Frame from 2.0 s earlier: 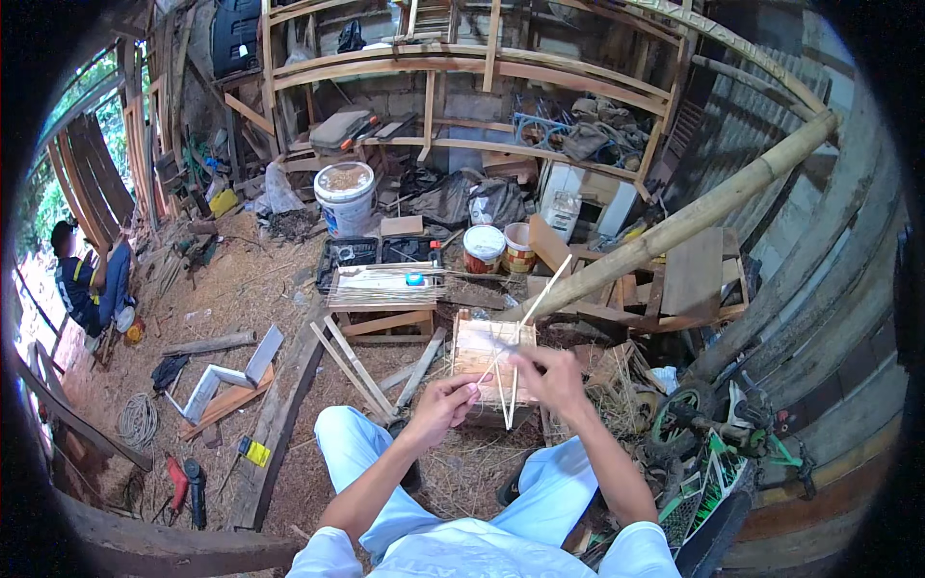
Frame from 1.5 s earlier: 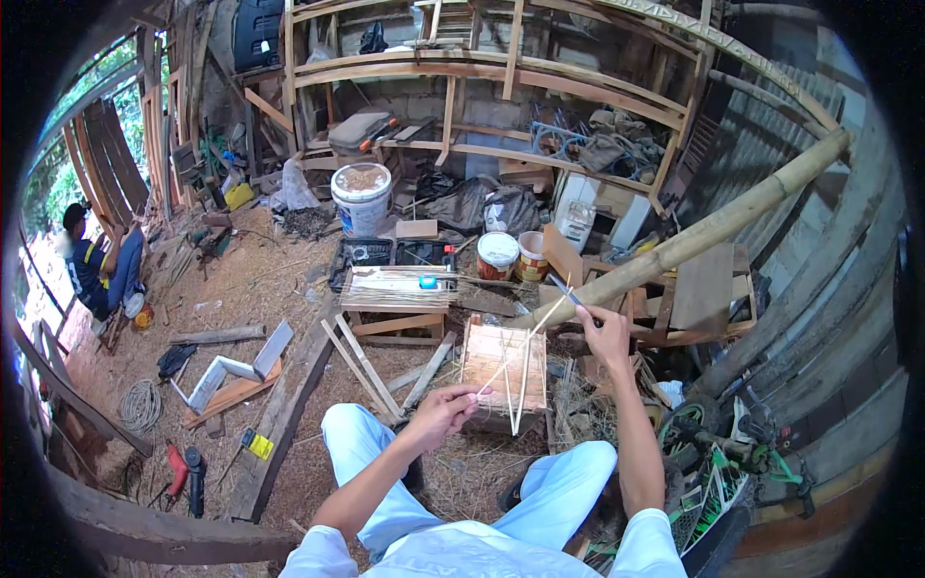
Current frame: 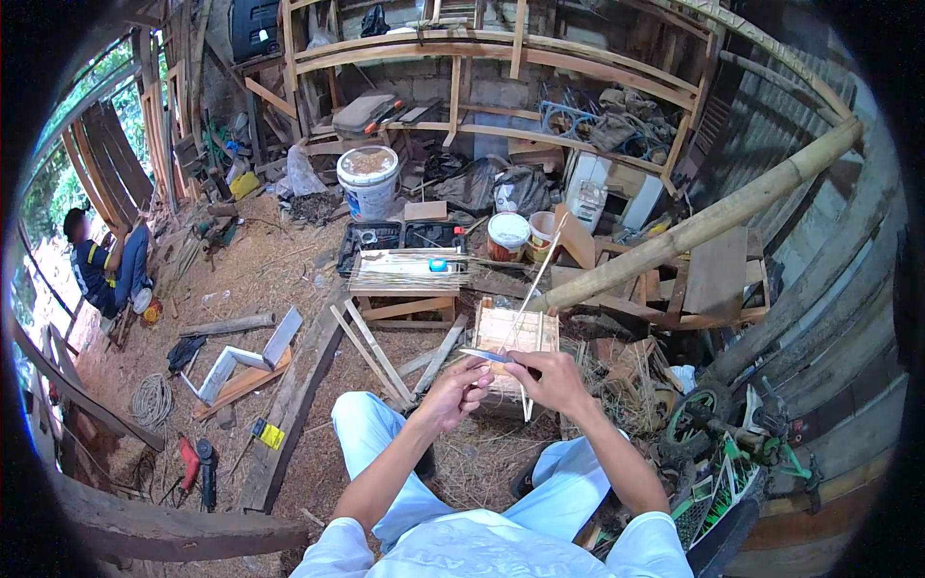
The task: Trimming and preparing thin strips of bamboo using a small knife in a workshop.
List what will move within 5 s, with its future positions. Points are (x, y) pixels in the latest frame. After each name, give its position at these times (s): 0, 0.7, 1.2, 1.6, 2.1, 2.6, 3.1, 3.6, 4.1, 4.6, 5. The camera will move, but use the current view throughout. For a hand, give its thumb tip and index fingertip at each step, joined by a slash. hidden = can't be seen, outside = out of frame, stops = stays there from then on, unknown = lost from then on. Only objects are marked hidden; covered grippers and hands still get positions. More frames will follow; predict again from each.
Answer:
small knife with dark handle: (500, 358) (554, 325) (518, 352) (583, 282) (599, 301) (522, 346) (537, 336) (542, 329) (551, 310) (568, 317) (581, 284)
thin bamboo strip: (526, 301) (535, 306) (538, 301) (543, 314) (526, 305) (534, 275) (553, 292) (552, 298) (546, 305) (523, 284) (548, 299)
left hand: (484, 367)/(494, 351) (489, 382)/(505, 358) (485, 373)/(501, 353) (490, 384)/(507, 363) (482, 363)/(494, 356) (502, 332)/(507, 324) (509, 351)/(513, 344) (503, 353)/(506, 345) (496, 358)/(499, 351) (483, 347)/(492, 345) (500, 358)/(509, 356)
right hand: (516, 359)/(516, 349) (556, 330)/(557, 322) (539, 354)/(541, 344) (595, 289)/(597, 286) (605, 299)/(609, 304) (531, 352)/(532, 339) (546, 341)/(545, 327) (548, 333)/(548, 325) (565, 318)/(564, 312) (574, 322)/(572, 316) (589, 289)/(587, 282)

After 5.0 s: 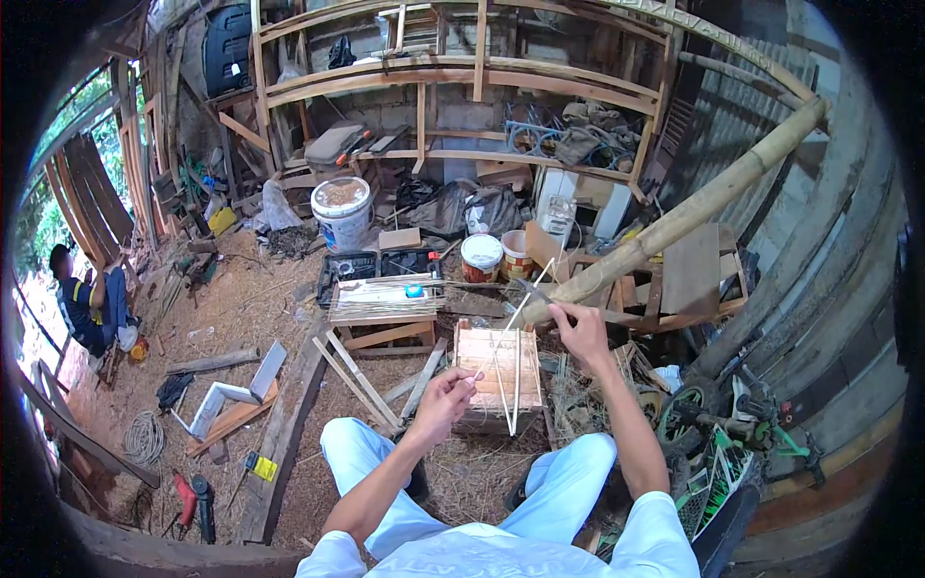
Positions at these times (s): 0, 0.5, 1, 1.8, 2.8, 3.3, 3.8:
small knife with dark handle: (546, 299) (530, 320) (583, 285) (566, 280) (553, 278) (573, 273) (539, 291)
thin bamboo strip: (515, 316) (516, 317) (523, 322) (517, 326) (511, 324) (541, 320) (514, 340)
left hand: (473, 377)/(482, 375) (470, 382)/(480, 380) (471, 384)/(481, 384) (468, 392)/(479, 392) (487, 341)/(492, 341) (439, 344)/(439, 337) (511, 349)/(507, 338)
right hand: (554, 303)/(552, 297) (545, 322)/(545, 313) (586, 282)/(586, 280) (551, 285)/(546, 282) (533, 288)/(526, 287) (560, 286)/(555, 288) (521, 299)/(527, 304)

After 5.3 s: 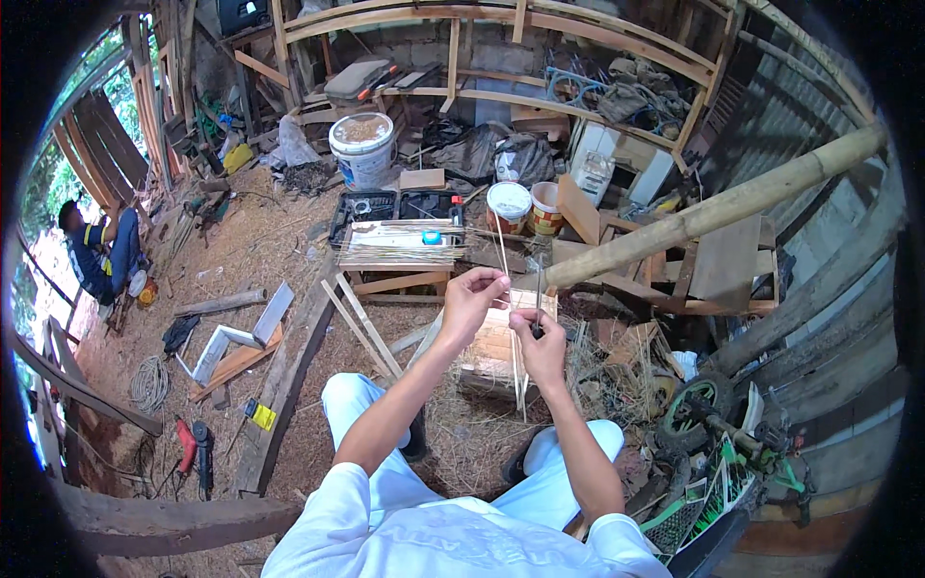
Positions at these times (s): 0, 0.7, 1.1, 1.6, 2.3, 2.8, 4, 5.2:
small knife with dark handle: (539, 303) (593, 285) (513, 297) (497, 381) (504, 377) (498, 382) (479, 357) (464, 353)
thin bamboo strip: (507, 289) (578, 267) (499, 276) (457, 302) (425, 293) (439, 299) (454, 329) (446, 316)
left hand: (505, 275)/(506, 274) (436, 269)/(430, 257) (490, 328)/(492, 323) (475, 320)/(475, 318) (451, 319)/(451, 316) (460, 327)/(461, 325) stops
right hand: (516, 313)/(516, 314) (569, 291)/(566, 292) (494, 304)/(496, 296) (498, 384)/(507, 383) (520, 374)/(521, 377) (511, 384)/(508, 387) (477, 376)/(484, 367) (474, 370)/(479, 369)

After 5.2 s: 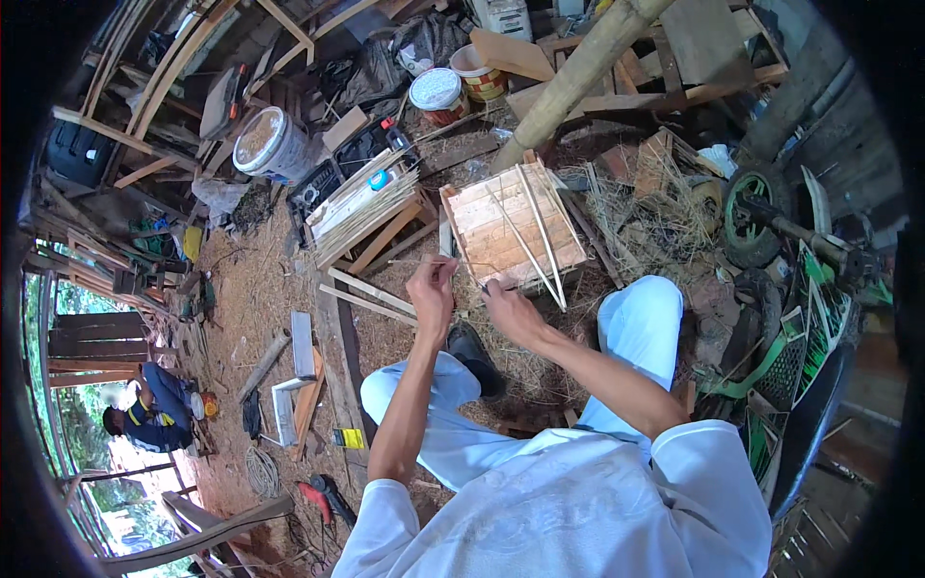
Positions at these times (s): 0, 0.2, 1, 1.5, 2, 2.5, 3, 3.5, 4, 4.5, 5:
small knife with dark handle: (476, 282) (503, 278) (505, 274) (495, 264) (507, 275) (518, 271) (498, 278) (520, 278) (493, 271) (523, 274) (515, 273)
thin bamboo strip: (428, 262) (442, 264) (434, 254) (456, 245) (453, 255) (455, 254) (468, 259) (465, 256) (470, 260) (473, 250) (475, 259)
left hand: (450, 262)/(450, 259) (453, 263)/(453, 259) (435, 248)/(434, 243) (460, 251)/(461, 246) (457, 253)/(458, 251) (459, 253)/(456, 250) (465, 258)/(463, 256) (471, 253)/(469, 254) (468, 261)/(467, 260) (471, 253)/(470, 254) (478, 258)/(475, 259)
right hand: (495, 295)/(501, 288) (514, 294)/(521, 288) (529, 292)/(530, 278) (505, 282)/(513, 271) (525, 293)/(523, 277) (530, 292)/(534, 287) (512, 297)/(515, 288) (533, 292)/(538, 289) (509, 289)/(513, 281) (526, 293)/(531, 292) (522, 293)/(526, 291)

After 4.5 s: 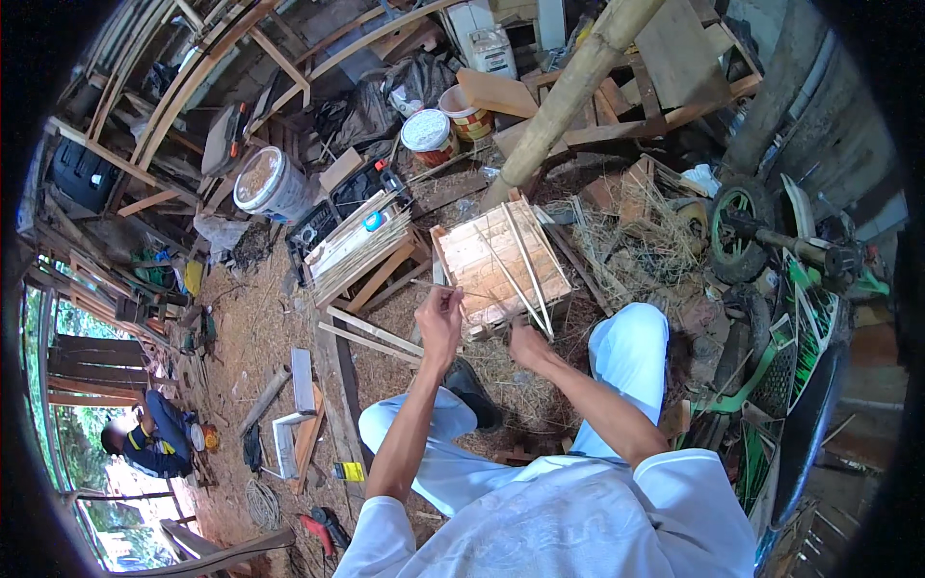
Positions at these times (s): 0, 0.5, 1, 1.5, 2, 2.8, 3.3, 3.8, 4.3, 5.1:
small knife with dark handle: (506, 311) (499, 310) (467, 307) (500, 309) (465, 307) (500, 308) (461, 302) (497, 315) (485, 259) (431, 277)
thin bamboo strip: (455, 290) (457, 300) (453, 296) (463, 294) (446, 297) (457, 293) (452, 294) (451, 289) (354, 275) (345, 240)
left hand: (453, 293)/(452, 295) (460, 298)/(457, 299) (455, 291)/(452, 297) (464, 287)/(460, 295) (450, 291)/(447, 300) (455, 286)/(449, 297) (452, 286)/(446, 298) (447, 280)/(445, 291) (356, 270)/(362, 274) (408, 289)/(417, 273)
right hand: (510, 329)/(515, 327) (507, 329)/(510, 327) (483, 327)/(485, 317) (508, 326)/(510, 320) (483, 325)/(485, 325) (498, 331)/(501, 322) (482, 324)/(485, 330) (511, 329)/(511, 324) (490, 273)/(486, 285) (438, 322)/(438, 315)

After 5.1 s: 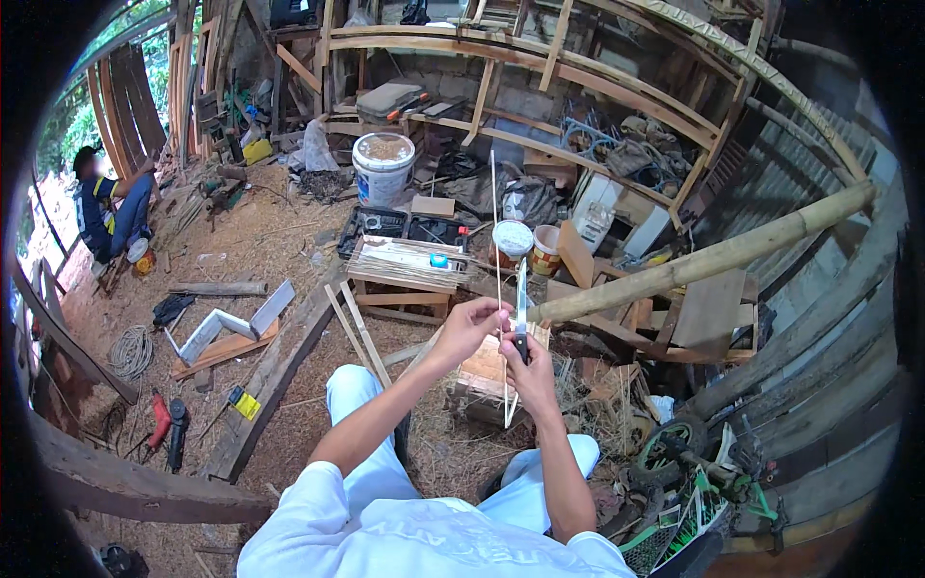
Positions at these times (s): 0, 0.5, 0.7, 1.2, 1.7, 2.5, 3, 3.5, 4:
small knife with dark handle: (522, 314) (500, 358) (471, 385) (476, 409) (529, 344) (525, 333) (523, 331) (568, 321) (641, 298)
thin bamboo strip: (497, 253) (477, 295) (468, 317) (463, 339) (556, 305) (603, 318) (608, 318) (604, 326) (582, 333)
left hand: (505, 309)/(510, 306) (463, 333)/(471, 337) (454, 359)/(462, 358) (453, 381)/(458, 377) (498, 356)/(505, 352) (519, 359)/(523, 362) (519, 356)/(524, 355) (512, 361)/(514, 362) (495, 360)/(498, 361)
right hand: (504, 339)/(502, 337) (500, 362)/(489, 370) (476, 387)/(467, 400) (485, 412)/(477, 423) (527, 360)/(525, 350) (543, 346)/(527, 351) (540, 344)/(527, 356) (579, 329)/(556, 328) (637, 310)/(614, 313)

